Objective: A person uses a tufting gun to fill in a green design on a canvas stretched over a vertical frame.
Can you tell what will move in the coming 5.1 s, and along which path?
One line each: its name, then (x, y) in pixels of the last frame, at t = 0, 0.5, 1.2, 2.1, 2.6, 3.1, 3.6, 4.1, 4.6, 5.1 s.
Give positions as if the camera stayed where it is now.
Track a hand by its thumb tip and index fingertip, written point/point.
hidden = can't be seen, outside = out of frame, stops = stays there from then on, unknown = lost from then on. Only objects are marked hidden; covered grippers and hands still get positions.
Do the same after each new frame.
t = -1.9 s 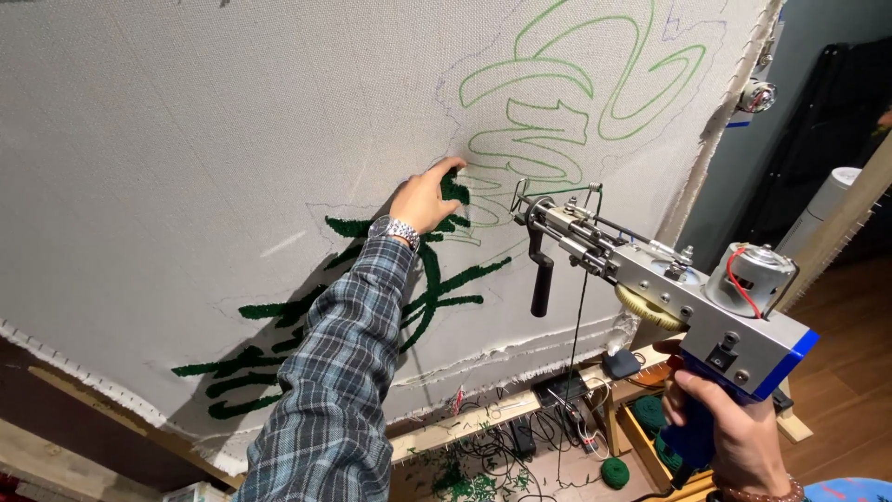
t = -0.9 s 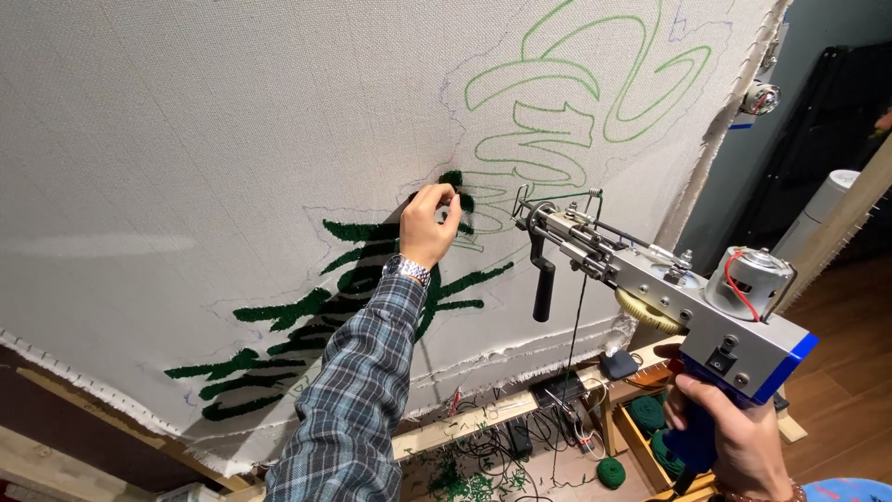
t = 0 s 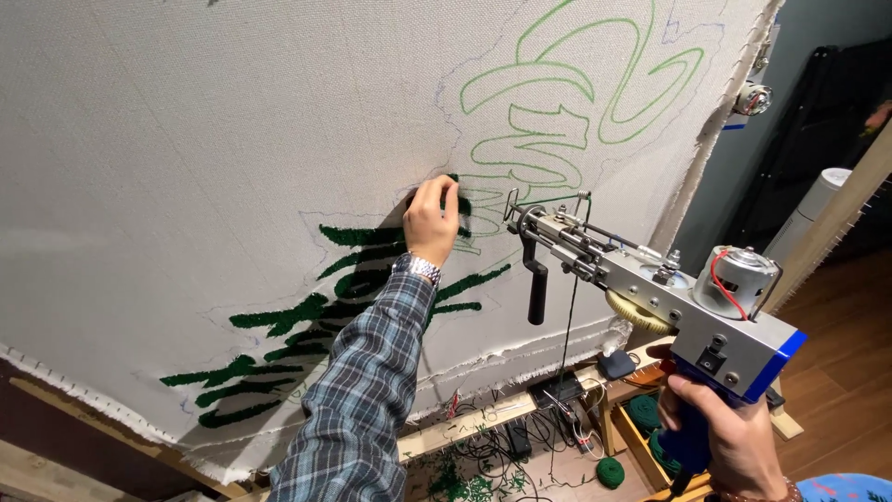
silver and blue tufting gun threaded with green yarn: (662, 310) (658, 310) (659, 312) (653, 312) (653, 315) (654, 312) (659, 313) (645, 324) (661, 325) (705, 344)
left hand: (452, 187)/(454, 188) (457, 197)/(458, 177) (445, 204)/(450, 144) (468, 207)/(452, 142) (458, 195)/(449, 139) (466, 191)/(447, 140) (475, 222)/(450, 156) (540, 320)/(526, 285) (539, 327)/(541, 327) (573, 354)/(569, 350)
right hand: (672, 376)/(681, 358) (668, 374)/(677, 356) (666, 379)/(679, 368) (660, 381)/(671, 375) (661, 384)/(667, 380) (665, 384)/(670, 380) (672, 383)/(676, 377) (668, 395)/(676, 399) (705, 375)/(692, 401) (746, 384)/(728, 362)

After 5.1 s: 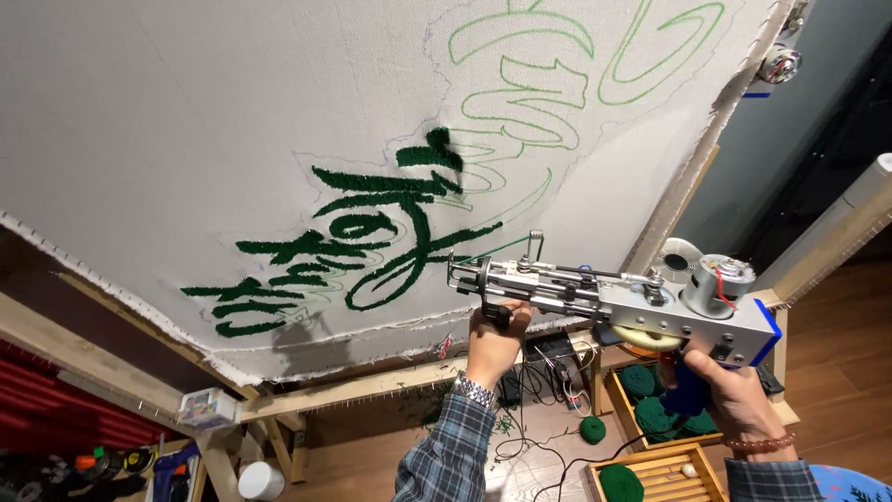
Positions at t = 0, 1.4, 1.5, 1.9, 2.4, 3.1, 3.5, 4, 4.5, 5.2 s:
silver and blue tufting gun threaded with green yarn: (655, 314) (582, 305) (582, 306) (585, 289) (585, 272) (579, 260) (574, 254) (545, 239) (516, 235) (516, 223)
left hand: (527, 308)/(527, 305) (495, 295)/(492, 286) (495, 295)/(496, 283) (515, 262)/(510, 259) (516, 247)/(516, 241) (516, 238)/(514, 232) (512, 233)/(511, 226) (504, 217)/(497, 213) (486, 214)/(484, 209) (488, 199)/(489, 188)
right hand: (687, 355)/(681, 334) (576, 361)/(587, 377) (570, 355)/(583, 380) (565, 333)/(561, 331) (567, 319)/(560, 316) (561, 306)/(559, 303) (553, 300)/(563, 306) (523, 283)/(534, 276) (486, 274)/(499, 262) (487, 267)/(513, 255)

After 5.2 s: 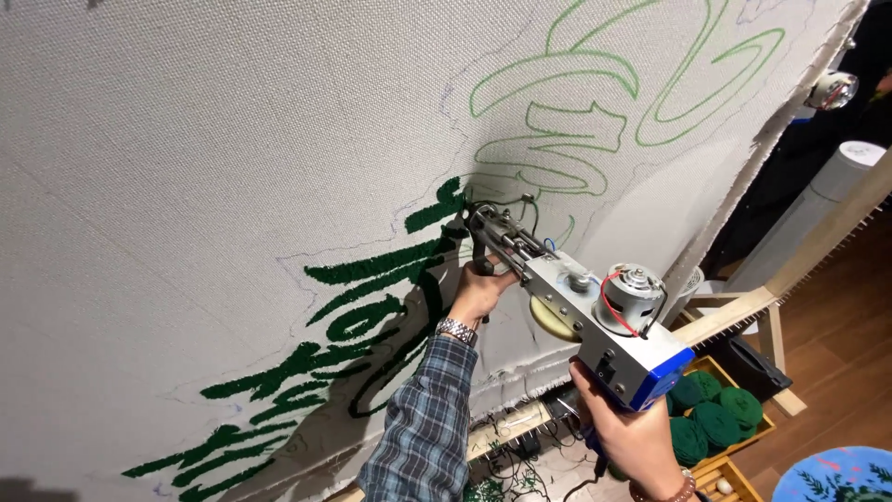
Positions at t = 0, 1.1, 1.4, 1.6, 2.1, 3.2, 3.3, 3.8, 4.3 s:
silver and blue tufting gun threaded with green yarn: (574, 304) (681, 346) (710, 359) (733, 365) (694, 361) (669, 331) (663, 326) (605, 310) (592, 300)
left hand: (522, 271)/(516, 255) (588, 315)/(552, 282) (604, 324)/(599, 339) (616, 328)/(607, 338) (596, 341)/(595, 347) (590, 332)/(586, 338) (587, 330)/(583, 331) (548, 291)/(539, 294) (535, 280)/(525, 284)
right hand: (572, 385)/(591, 355) (697, 428)/(707, 432) (732, 449)/(743, 458) (752, 454)/(761, 461) (716, 452)/(716, 451) (692, 416)/(705, 426) (684, 410)/(695, 424) (623, 388)/(624, 377) (609, 377)/(613, 359)

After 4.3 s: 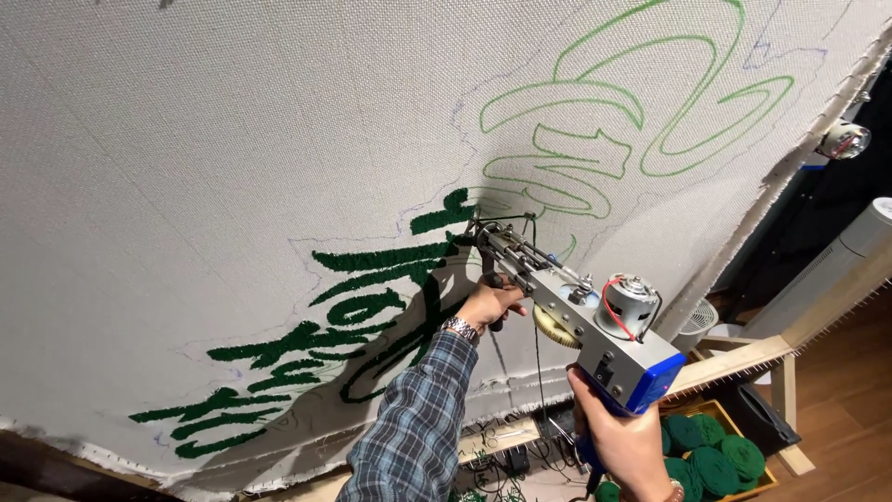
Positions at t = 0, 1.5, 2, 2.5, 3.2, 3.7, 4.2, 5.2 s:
silver and blue tufting gun threaded with green yarn: (574, 314) (196, 481) outside outside (518, 448) (644, 423) (651, 379) (654, 354)
left hand: (527, 290)/(518, 293) outside outside outside (416, 473)/(414, 454) (506, 426)/(501, 405) (543, 358)/(535, 340) (549, 328)/(553, 314)
right hand: (572, 383)/(582, 368) outside outside unknown

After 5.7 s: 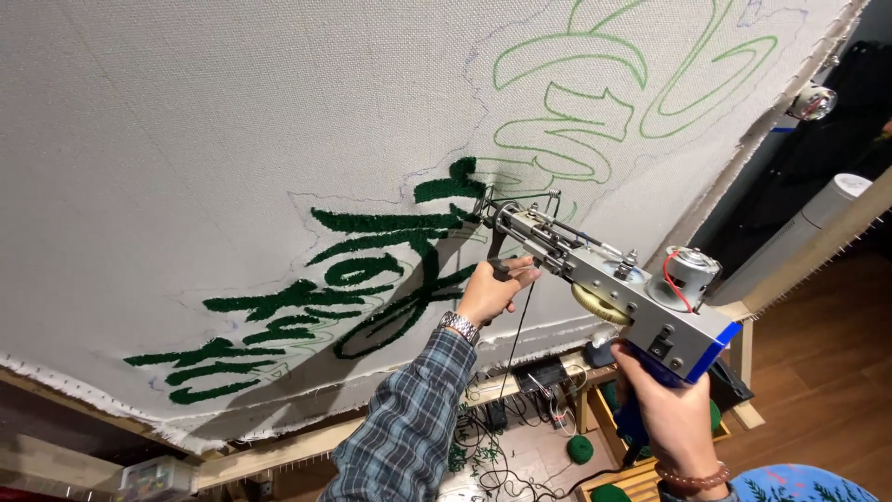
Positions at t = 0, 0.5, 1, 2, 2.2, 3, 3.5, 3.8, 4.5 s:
silver and blue tufting gun threaded with green yarn: (617, 293) (567, 271) (548, 263) (556, 251) (565, 259) (674, 309) (641, 304) (631, 297) (596, 267)
left hand: (537, 272)/(533, 261) (513, 247)/(505, 241) (504, 240)/(494, 230) (511, 223)/(500, 215) (516, 233)/(500, 218) (581, 285)/(581, 285) (561, 291)/(560, 293) (554, 288)/(555, 288) (541, 256)/(535, 252)
right hand: (616, 351)/(627, 355) (561, 329)/(562, 337) (539, 317)/(549, 324) (551, 299)/(568, 286) (559, 308)/(572, 297) (678, 377)/(688, 384) (645, 368)/(657, 382) (635, 360)/(642, 372) (598, 323)/(606, 332)

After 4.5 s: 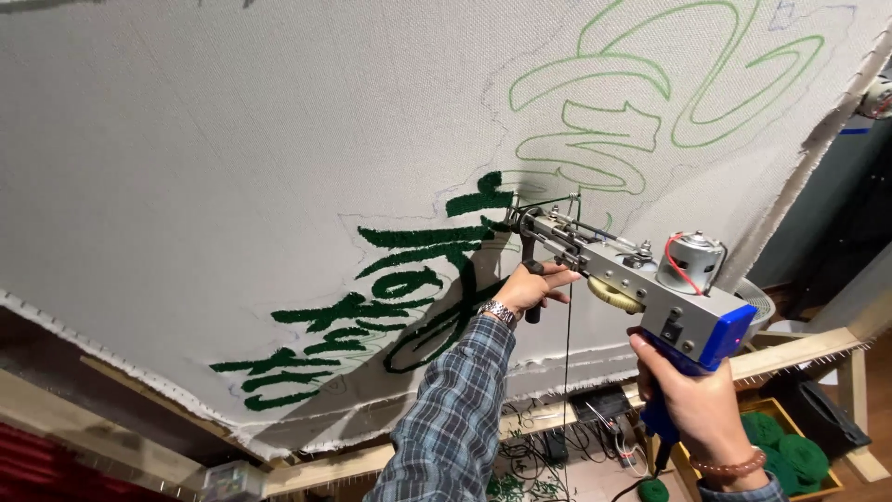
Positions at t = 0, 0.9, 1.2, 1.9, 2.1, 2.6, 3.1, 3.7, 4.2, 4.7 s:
silver and blue tufting gun threaded with green yarn: (634, 284) (606, 267) (611, 261) (684, 300) (714, 319) (728, 328) (717, 328) (711, 328) (702, 326) (693, 320)
left hand: (577, 274)/(574, 270) (561, 247)/(562, 243) (557, 245)/(559, 239) (599, 282)/(606, 287) (614, 297)/(620, 296) (539, 242)/(525, 226) (508, 213)/(509, 214) (508, 225)/(507, 221) (489, 237)/(489, 240) (512, 225)/(510, 221)
right hand: (634, 342)/(644, 352) (604, 321)/(620, 302) (602, 316)/(624, 301) (691, 367)/(707, 381) (720, 388)/(737, 399) (740, 402)/(756, 410) (728, 402)/(744, 407) (724, 403)/(743, 406) (713, 401)/(729, 408) (707, 394)/(726, 408)

